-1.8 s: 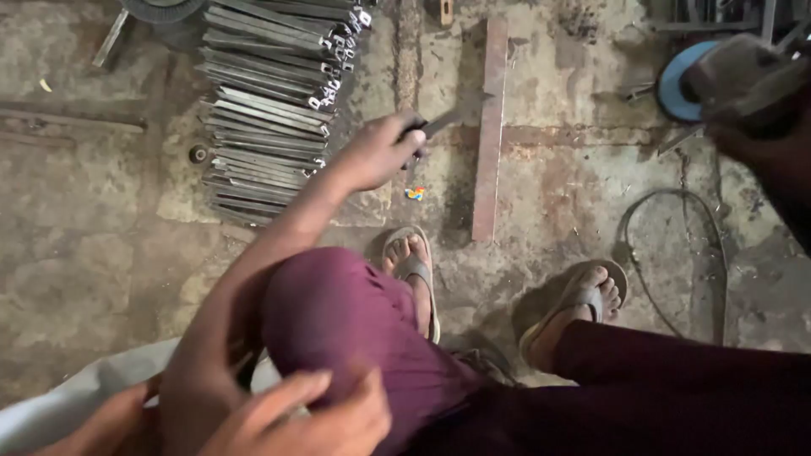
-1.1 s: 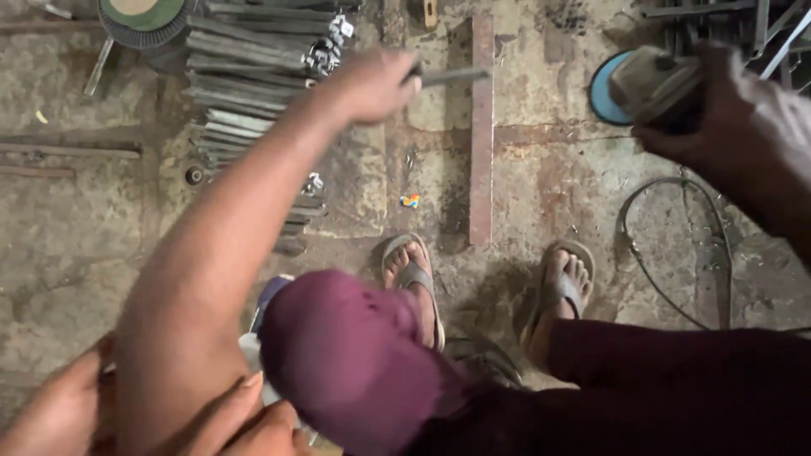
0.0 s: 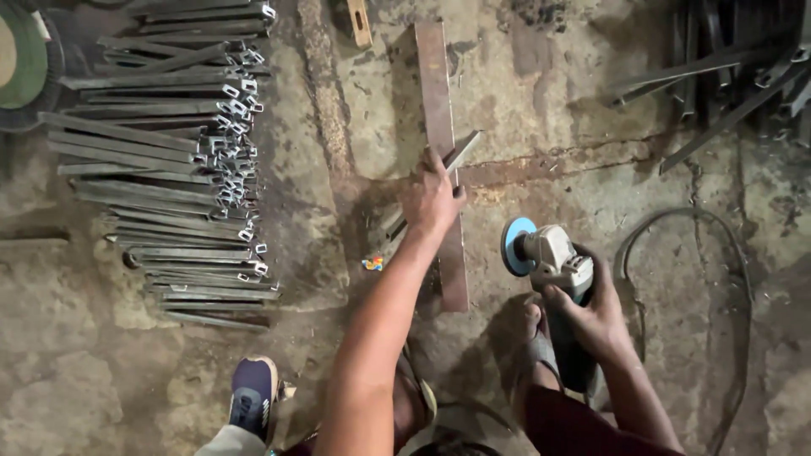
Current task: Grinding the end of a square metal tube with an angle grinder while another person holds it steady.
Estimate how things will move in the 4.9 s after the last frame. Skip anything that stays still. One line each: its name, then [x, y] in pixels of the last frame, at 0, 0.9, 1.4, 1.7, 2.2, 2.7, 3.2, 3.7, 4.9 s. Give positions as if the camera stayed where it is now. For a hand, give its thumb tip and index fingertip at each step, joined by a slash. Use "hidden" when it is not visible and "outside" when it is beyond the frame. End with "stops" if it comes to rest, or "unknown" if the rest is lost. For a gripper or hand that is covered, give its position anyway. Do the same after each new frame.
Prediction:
angle grinder with blue disc: [565, 289] [570, 291] [579, 286] [579, 289] [532, 250] [541, 256] [539, 247] [526, 250] [507, 255]
short square metal tube: [433, 184] [425, 226] [444, 234] [416, 227] [407, 240] [410, 239] [407, 238] stops
long rusty metal bar: [442, 167] [462, 181] [448, 189] stops
left hand: [466, 188]/[425, 147] [464, 237]/[440, 194] [462, 228]/[434, 210] [439, 229]/[419, 218] [433, 236]/[425, 226] [436, 235]/[423, 230] [432, 233]/[420, 228] [432, 236]/[420, 224] [430, 228]/[420, 223]
right hand: [549, 291]/[575, 246] [551, 295]/[583, 248] [562, 287]/[592, 246] [559, 294]/[591, 246] [508, 270]/[540, 203] [517, 276]/[546, 211] [515, 269]/[541, 199] [506, 272]/[539, 207] [490, 273]/[523, 208]

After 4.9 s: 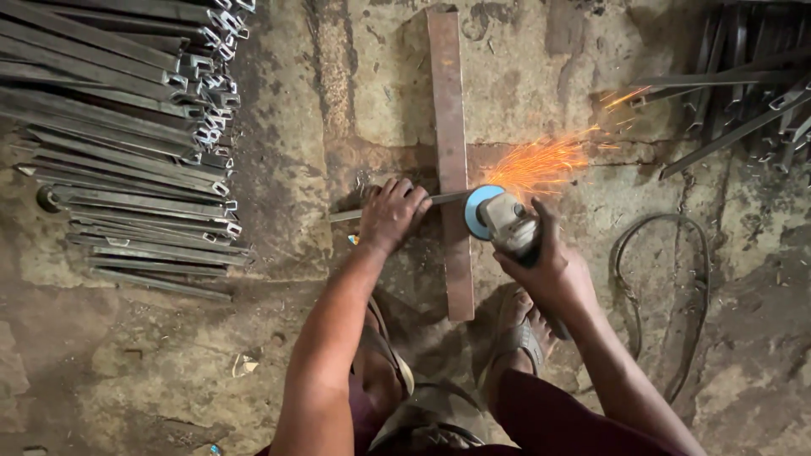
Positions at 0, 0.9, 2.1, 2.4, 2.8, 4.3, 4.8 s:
angle grinder with blue disc: [520, 243] [531, 274] [519, 251] [513, 238] [536, 237] [531, 268] [532, 250]
left hand: [431, 202]/[420, 195] [431, 192]/[423, 192] [431, 192]/[425, 190] [433, 192]/[425, 189] [434, 194]/[426, 188] [432, 208]/[425, 194] [432, 185]/[420, 186]
right hand: [499, 259]/[542, 198] [506, 287]/[547, 233] [497, 267]/[539, 207] [493, 255]/[534, 195] [513, 260]/[553, 195] [515, 262]/[544, 222] [512, 253]/[552, 204]

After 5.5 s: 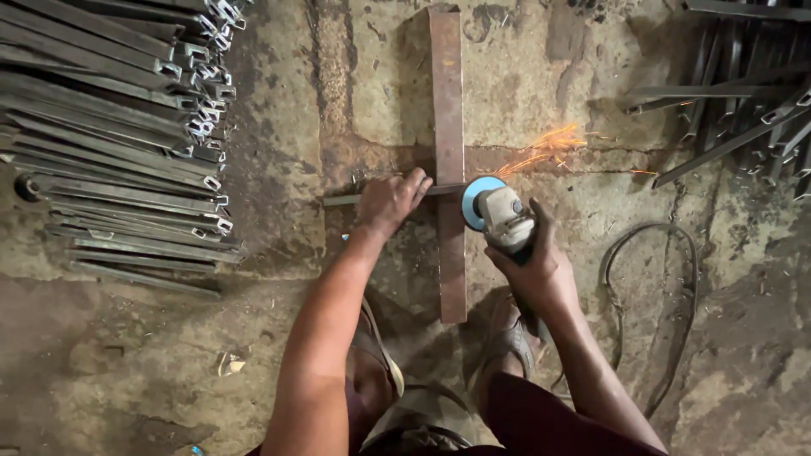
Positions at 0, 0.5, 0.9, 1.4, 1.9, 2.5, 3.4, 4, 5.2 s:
angle grinder with blue disc: [513, 241] [540, 295] [547, 289] [553, 289] [519, 235] [514, 236] [531, 252] [536, 228] [563, 280]
short square metal tube: [395, 195] [388, 150] [400, 188] [409, 199] [406, 207] [404, 209] [414, 207] [409, 203] [416, 196]
left hand: [430, 180]/[418, 180] [404, 155]/[398, 151] [363, 179]/[369, 198] [425, 201]/[420, 186] [425, 203]/[420, 194] [426, 204]/[422, 190] [429, 202]/[422, 196] [427, 199]/[422, 195] [438, 188]/[433, 182]
right hand: [490, 255]/[540, 202] [522, 302]/[554, 256] [537, 291]/[564, 252] [537, 292]/[572, 252] [494, 247]/[546, 194] [491, 252]/[540, 197] [509, 266]/[556, 210] [510, 251]/[554, 184] [549, 281]/[591, 235]

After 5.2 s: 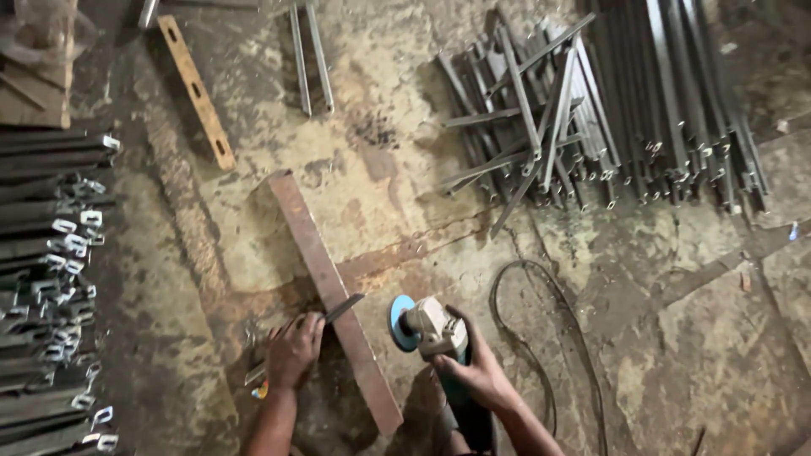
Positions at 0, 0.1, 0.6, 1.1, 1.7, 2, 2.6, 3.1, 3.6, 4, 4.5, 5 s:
angle grinder with blue disc: [446, 352] [447, 347] [459, 342] [462, 337] [443, 335] [441, 332] [401, 302] [412, 314] [411, 312] [402, 310] [418, 303] [434, 346]
short square metal tube: [304, 337] [308, 338] [327, 331] [323, 338] [297, 330] [301, 334] [296, 332] [301, 327] [302, 327] [296, 330] stops
left hand: [321, 321]/[316, 318] [323, 320]/[319, 315] [337, 326]/[333, 320] [339, 319]/[335, 316] [319, 314]/[311, 314] [322, 312]/[313, 315] [317, 314]/[311, 316] [319, 311]/[312, 313] [318, 311]/[312, 311] [318, 312]/[311, 313] [321, 316]/[316, 313] [319, 320]/[311, 317]
right hand: [435, 359]/[449, 306] [436, 357]/[449, 306] [450, 353]/[465, 298] [452, 348]/[465, 296] [435, 343]/[443, 297] [434, 341]/[440, 295] [388, 322]/[404, 260] [398, 331]/[414, 274] [397, 334]/[411, 268] [392, 332]/[401, 265] [409, 302]/[414, 263] [422, 346]/[423, 301]

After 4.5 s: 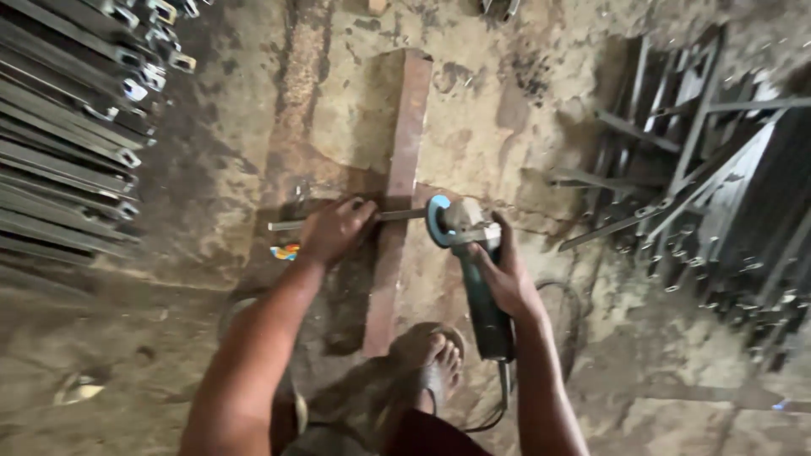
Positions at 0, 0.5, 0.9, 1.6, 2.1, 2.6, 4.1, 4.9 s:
angle grinder with blue disc: [479, 256] [469, 301] [455, 268] [459, 271] [461, 263] [456, 268] [473, 285] [481, 315]
short square metal tube: [347, 220] [346, 220] [341, 220] [344, 219] [343, 218] [341, 216] [342, 207] [361, 186]
left hand: [378, 216]/[373, 210] [374, 219]/[367, 211] [372, 215]/[363, 211] [376, 216]/[365, 212] [375, 216]/[366, 211] [374, 213]/[364, 208] [378, 208]/[369, 201] [375, 186]/[368, 178]
right hand: [474, 250]/[494, 216] [459, 296]/[478, 255] [435, 276]/[478, 228] [446, 270]/[479, 231] [453, 261]/[482, 223] [441, 272]/[478, 225] [460, 288]/[494, 243] [472, 318]/[495, 273]

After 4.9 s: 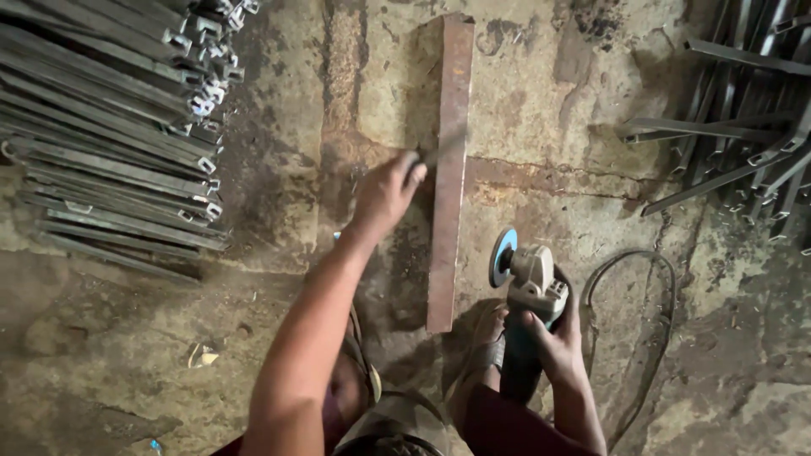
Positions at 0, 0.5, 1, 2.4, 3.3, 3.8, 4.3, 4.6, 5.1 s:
angle grinder with blue disc: [535, 310] [535, 301] [534, 307] [548, 304] [516, 288] [534, 329] [548, 337] [553, 338] [529, 302]
short square metal tube: [412, 171] [415, 124] [399, 108] hidden hidden hidden hidden hidden hidden
short square metal tube: [120, 260] [120, 260] [120, 260] hidden [131, 268] [340, 273] [361, 262] [384, 235] [397, 238]
left hand: [426, 171]/[419, 162] [404, 102]/[429, 102] [373, 75]/[391, 63] [255, 133]/[235, 122] [164, 266]/[141, 275] [352, 278]/[359, 282] [346, 272]/[344, 259] [352, 237]/[354, 232] [421, 240]/[414, 232]
right hand: [524, 313]/[554, 266] [531, 308]/[556, 264] [529, 310]/[552, 265] [537, 317]/[555, 269] [507, 306]/[522, 269] [526, 334]/[549, 288] [538, 340]/[565, 294] [540, 344]/[569, 300] [509, 318]/[553, 258]

